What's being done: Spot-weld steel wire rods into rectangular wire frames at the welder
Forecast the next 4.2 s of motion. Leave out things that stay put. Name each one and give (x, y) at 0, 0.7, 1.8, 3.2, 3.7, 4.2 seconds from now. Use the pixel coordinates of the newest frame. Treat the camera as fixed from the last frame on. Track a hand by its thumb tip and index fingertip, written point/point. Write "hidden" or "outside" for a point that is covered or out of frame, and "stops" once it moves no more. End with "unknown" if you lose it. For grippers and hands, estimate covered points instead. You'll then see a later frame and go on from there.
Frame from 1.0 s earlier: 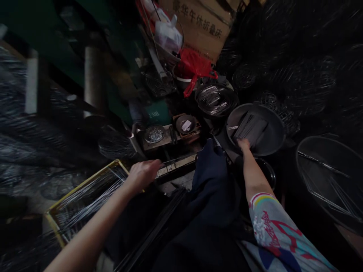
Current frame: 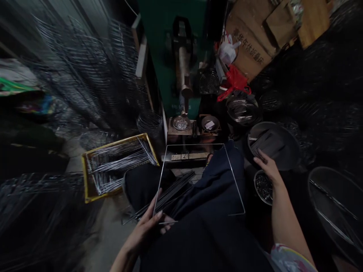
rectangular steel wire frame: (199, 181) (181, 164) (194, 157) (194, 148) (183, 101) (178, 94)
straight steel rod: (258, 153) (218, 146) (191, 156) (193, 145) (182, 99) (177, 92)
left hand: (165, 210)/(159, 193) (154, 205)/(142, 188) (164, 196)/(154, 179) (167, 185)/(157, 167) (160, 124)/(152, 112) (157, 116)/(150, 106)
right hand: (255, 158)/(258, 149) (223, 186)/(219, 160) (200, 198)/(192, 170) (201, 182)/(194, 160) (194, 122)/(196, 110) (191, 114)/(194, 103)

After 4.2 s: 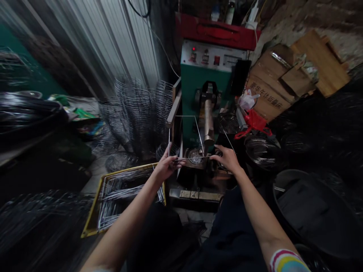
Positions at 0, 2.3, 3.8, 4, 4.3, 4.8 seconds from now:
rectangular steel wire frame: (200, 137) (226, 183) hidden hidden (212, 178) (198, 170)
short metal pin: hidden hidden (288, 230) (268, 212) (241, 195) (202, 169)
left hand: (177, 158)/(173, 146) (216, 192)/(210, 197) unknown
right hand: (210, 157)/(214, 146) (305, 268)/(303, 266) (285, 233)/(279, 229) (267, 215)/(264, 215) unknown

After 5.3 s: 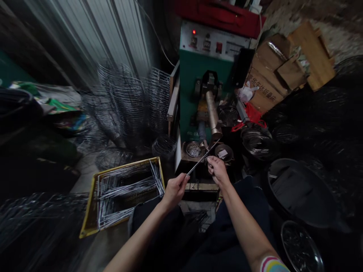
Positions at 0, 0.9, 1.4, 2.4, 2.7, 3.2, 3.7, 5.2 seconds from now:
rectangular steel wire frame: (202, 159) (204, 158) (211, 152) (197, 172) (120, 195) (121, 197) (128, 199) hidden
short metal pin: (208, 157) (210, 155) (215, 150) hidden hidden hidden hidden hidden
left hand: (188, 178)/(185, 186) (192, 172)/(190, 180) (197, 167)/(197, 172) (183, 177)/(180, 180) (104, 191)/(107, 193) (89, 214)/(95, 213) outside unknown
right hand: (207, 159)/(209, 161) (209, 154)/(211, 157) (215, 151)/(215, 154) (221, 190)/(222, 192) (220, 198)/(220, 199) (221, 201)/(221, 200) (235, 194)/(234, 192) (276, 190)/(278, 191)

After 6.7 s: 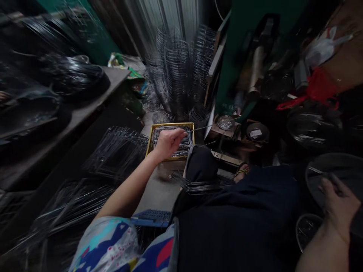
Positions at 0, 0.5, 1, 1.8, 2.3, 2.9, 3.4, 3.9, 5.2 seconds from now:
rectangular steel wire frame: (207, 130) (235, 169) (233, 181) (236, 169) (236, 169) (238, 165) (243, 163) (236, 162) (240, 155)
straight steel rod: (329, 180) (359, 190) (303, 177) (270, 178) (261, 174) (230, 162) (244, 164) (235, 159) (238, 152)
left hand: (186, 136)/(185, 140) (193, 171)/(194, 164) (202, 193)/(197, 176) (210, 185)/(201, 165) (207, 183)/(199, 166) (216, 187)/(205, 166) (220, 188)/(207, 165) (207, 178)/(198, 161) (205, 172)/(196, 157)
right hand: (320, 180)/(333, 175) (346, 191)/outside (289, 197)/(294, 182) (260, 204)/(265, 183) (252, 201)/(254, 182) (231, 200)/(230, 179) (234, 201)/(237, 180) (230, 200)/(230, 178) (234, 192)/(233, 170)

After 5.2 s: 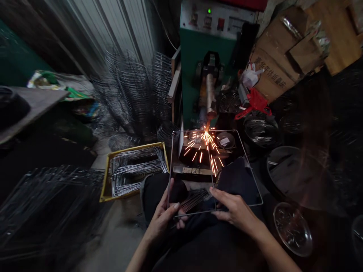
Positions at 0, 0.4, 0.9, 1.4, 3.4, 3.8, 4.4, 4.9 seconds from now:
rectangular steel wire frame: (213, 170) (211, 144) (204, 113) (204, 111) (213, 161) (209, 155) (207, 152) (208, 142)
straight steel rod: (211, 168) (208, 142) (202, 111) (201, 110) hidden hidden hidden hidden
short metal pin: hidden hidden hidden hidden hidden (282, 197) (218, 155) (209, 143)
left hand: (180, 202)/(170, 184) (184, 169)/(175, 154) (182, 130)/(175, 121) (181, 128)/(174, 120) (200, 170)/(200, 177) (197, 164)/(197, 170) (195, 164)/(194, 171) (193, 157)/(194, 162)
right hand: (216, 213)/(210, 189) (211, 175)/(210, 158) (212, 134)/(214, 128) (216, 127)/(220, 121) unknown

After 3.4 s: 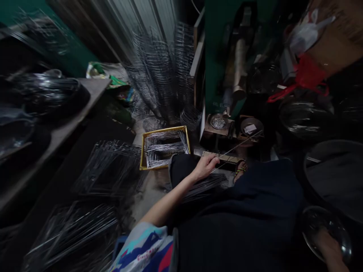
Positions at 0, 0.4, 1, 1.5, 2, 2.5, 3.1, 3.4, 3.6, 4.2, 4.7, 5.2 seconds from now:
rectangular steel wire frame: (235, 150) (231, 143) (230, 139) (231, 129) (231, 122) (229, 119) (227, 117) (228, 117) (229, 116) (233, 113) (233, 113) (215, 139)
short metal pin: hidden (320, 203) (242, 144) (232, 130) (232, 124) (230, 120) (230, 118) (231, 118) (232, 117) (235, 115) (234, 114) hidden
left hand: (220, 158)/(219, 164) (217, 151)/(217, 157) (214, 151)/(213, 157) (214, 143)/(214, 149) (213, 139)/(214, 144) (212, 135)/(213, 140) (212, 132)/(213, 137) (212, 132)/(212, 138) (214, 131)/(214, 138) (217, 126)/(217, 133) (218, 126)/(218, 132) (198, 140)/(195, 143)

